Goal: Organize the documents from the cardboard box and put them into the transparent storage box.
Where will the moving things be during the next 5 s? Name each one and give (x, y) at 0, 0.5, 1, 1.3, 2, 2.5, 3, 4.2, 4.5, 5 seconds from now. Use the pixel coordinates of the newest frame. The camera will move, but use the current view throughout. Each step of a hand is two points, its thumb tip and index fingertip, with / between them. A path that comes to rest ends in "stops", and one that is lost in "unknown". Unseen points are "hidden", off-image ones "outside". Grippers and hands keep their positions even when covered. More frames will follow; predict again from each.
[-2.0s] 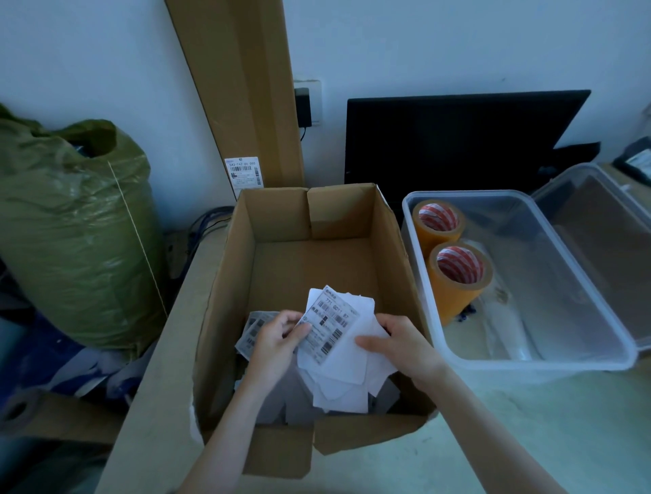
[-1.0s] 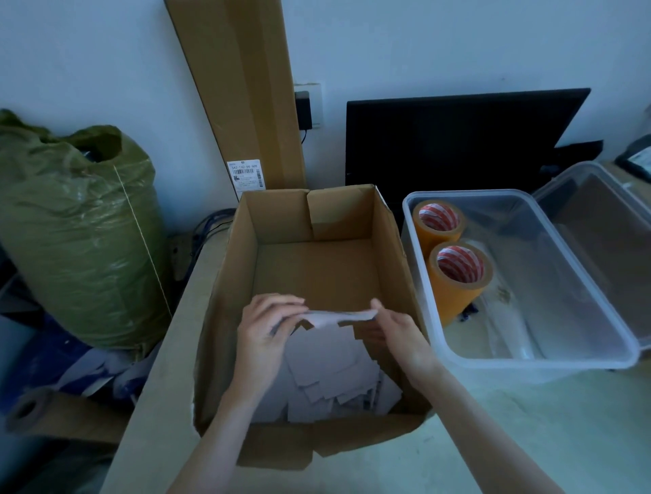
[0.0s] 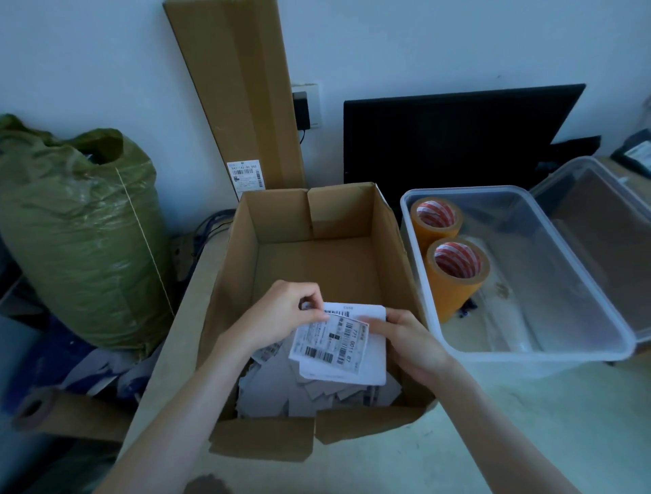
stack of white shipping labels: (341, 343) (363, 303) (372, 286) (376, 284) (372, 285) (337, 318) (380, 290) (385, 281) (384, 287) (372, 292)
left hand: (330, 314)/(320, 316) (320, 304)/(311, 294) (338, 399)/(328, 336) (334, 383)/(338, 347) (289, 312)/(292, 315) (310, 282)/(306, 288) (343, 316)/(331, 299) (317, 313)/(325, 313) (317, 295)/(318, 289) (354, 307)/(355, 309)
right hand: (359, 318)/(348, 319) (384, 305)/(369, 300) (394, 292)/(379, 279) (396, 292)/(385, 277) (394, 293)/(380, 278) (377, 304)/(361, 298) (398, 289)/(389, 276) (400, 285)/(391, 271) (396, 287)/(386, 271) (395, 289)/(382, 279)

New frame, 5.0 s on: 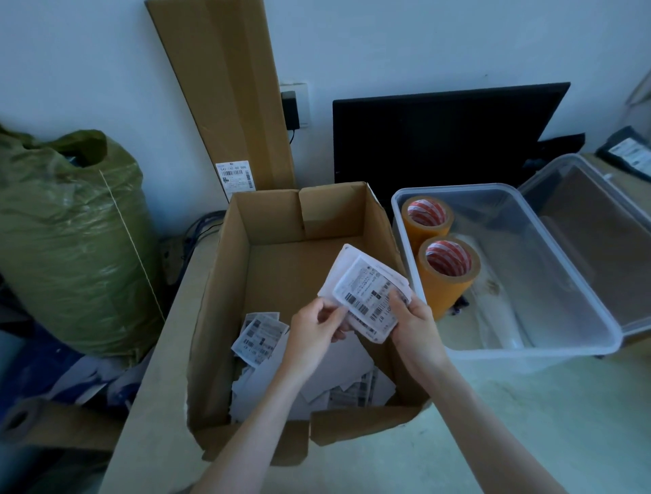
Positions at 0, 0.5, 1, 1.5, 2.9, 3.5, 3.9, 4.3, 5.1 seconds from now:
stack of white shipping labels: (365, 292) (372, 286) (374, 286) (376, 282) (338, 319) (353, 314) (446, 298) (534, 292) (463, 335)
left hand: (347, 308)/(348, 309) (339, 383)/(342, 341) (307, 348)/(316, 354) (285, 315)/(290, 305) (306, 286)/(302, 298) (340, 287)/(334, 273) (420, 279)/(422, 251) (489, 266)/(492, 255) (429, 261)/(443, 258)
right hand: (387, 289)/(374, 279) (395, 286)/(384, 271) (394, 286)/(385, 270) (395, 282)/(386, 266) (365, 307)/(348, 297) (357, 317)/(344, 302) (442, 302)/(427, 283) (519, 290)/(498, 285) (472, 337)/(468, 331)

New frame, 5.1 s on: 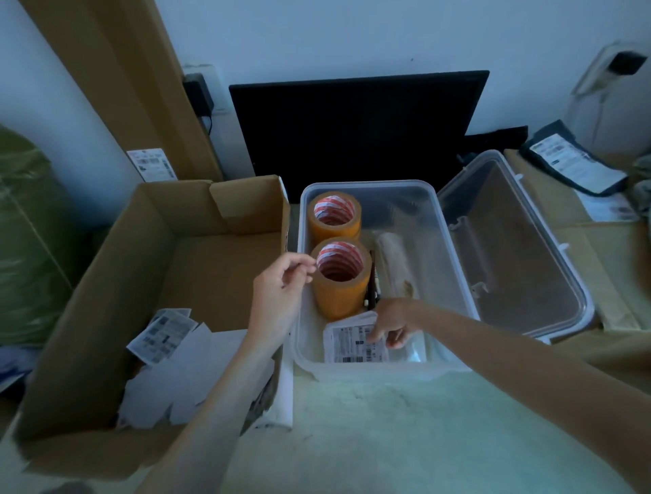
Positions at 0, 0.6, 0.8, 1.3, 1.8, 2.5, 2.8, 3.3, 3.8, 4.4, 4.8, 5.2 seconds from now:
stack of white shipping labels: (355, 341) (342, 342) stops
stack of white shipping labels: hidden hidden hidden hidden hidden (201, 337) (201, 322) (210, 325) (219, 316) (221, 303) stops
left hand: (303, 266)/(315, 263) (270, 272)/(282, 270) (241, 279)/(252, 274) (211, 381)/(235, 335) (219, 364)/(239, 346) (203, 340)/(208, 333) (186, 303)/(178, 309) (215, 310)/(201, 293) (201, 305)/(202, 306) (222, 391)/(219, 349) (215, 367)/(220, 356) (171, 315)/(154, 326)
right hand: (371, 342)/(373, 334) (374, 294)/(364, 288) (346, 278)/(341, 274) (224, 311)/(217, 299) (241, 311)/(235, 301) (231, 306)/(217, 304) (234, 308)/(222, 308) (227, 313)/(220, 313) (235, 321)/(228, 322) (245, 309)/(234, 306) stops

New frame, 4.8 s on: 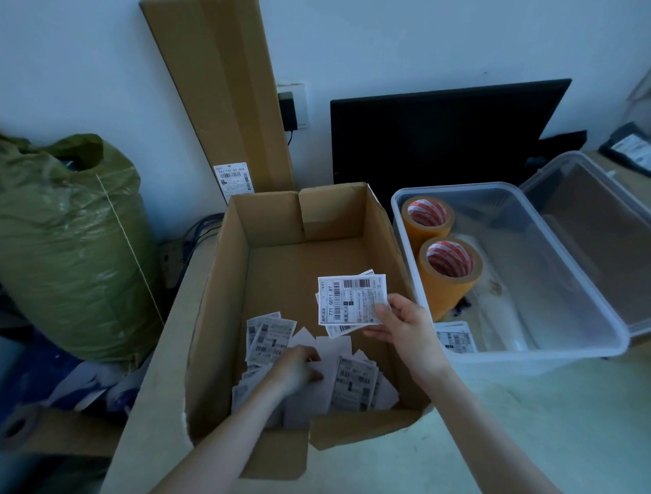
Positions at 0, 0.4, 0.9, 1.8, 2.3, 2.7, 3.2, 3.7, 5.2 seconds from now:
stack of white shipping labels: (352, 300) (351, 304) (350, 313) (339, 316) (340, 321) (345, 337) (306, 316) (305, 323) (307, 321)
left hand: (322, 369)/(321, 359) (283, 318)/(270, 329) (261, 296)/(255, 291) (316, 343)/(321, 332) (296, 286)/(304, 277) (341, 318)/(339, 300) (280, 285)/(282, 282) (270, 297)/(280, 294) (301, 315)/(296, 301)
right hand: (376, 305)/(367, 302) (375, 307)/(364, 305) (373, 311)/(361, 311) (368, 311)/(356, 303) (364, 321)/(354, 311) (353, 331)/(347, 327) (318, 326)/(313, 320) (315, 331)/(314, 314) (325, 323)/(319, 304)

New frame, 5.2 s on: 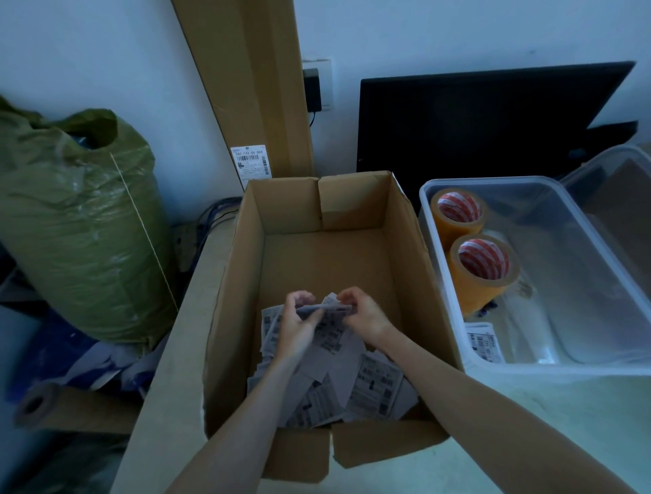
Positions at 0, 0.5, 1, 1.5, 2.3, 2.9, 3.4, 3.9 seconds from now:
stack of white shipping labels: (325, 316) (327, 316) (382, 280) (399, 303) (398, 307) (396, 308) (380, 328) (371, 318)
left hand: (320, 310)/(315, 295) (312, 310)/(313, 291) (337, 340)/(309, 317) (302, 303)/(301, 306) (320, 396)/(325, 329) (290, 317)/(300, 313) (316, 293)/(314, 274) (319, 266)/(326, 255)
right hand: (345, 319)/(338, 299) (340, 318)/(331, 319) (400, 286)/(391, 270) (419, 310)/(410, 285) (420, 310)/(410, 286) (417, 311)/(406, 291) (402, 326)/(385, 305) (394, 323)/(380, 301)

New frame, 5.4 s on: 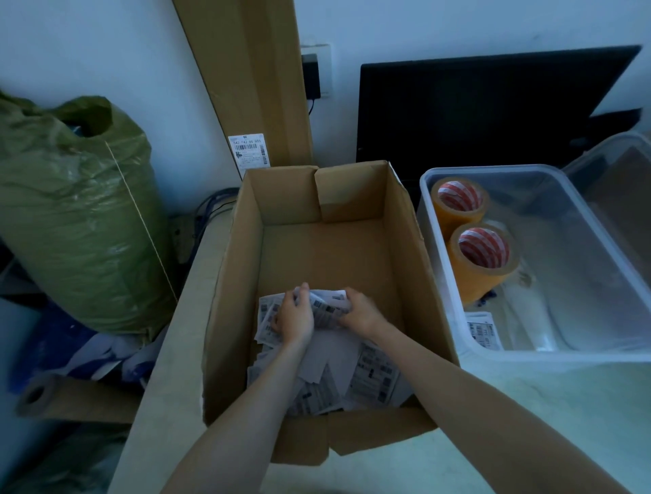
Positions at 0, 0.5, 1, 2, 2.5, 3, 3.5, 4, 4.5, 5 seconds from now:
stack of white shipping labels: (325, 308) (330, 305) (331, 296) (496, 322) (482, 332) stops
single white shipping label: hidden hidden hidden hidden hidden hidden hidden hidden (344, 323) (380, 306)
left hand: (303, 284)/(310, 295) (303, 287)/(317, 288) (300, 267)/(315, 282) (446, 268)/(463, 261) (419, 282)/(441, 280) (378, 280)/(396, 277) (324, 340)/(309, 316) (315, 356)/(316, 329) (326, 314)/(330, 319) (316, 314)/(308, 307)
right hand: (337, 319)/(333, 306) (345, 310)/(339, 291) (347, 294)/(340, 285) (523, 328)/(514, 322) (506, 326)/(480, 312) (517, 288)/(505, 281) (378, 316)/(367, 312) (376, 320)/(364, 315) (373, 315)/(370, 304) (399, 298)/(385, 296)

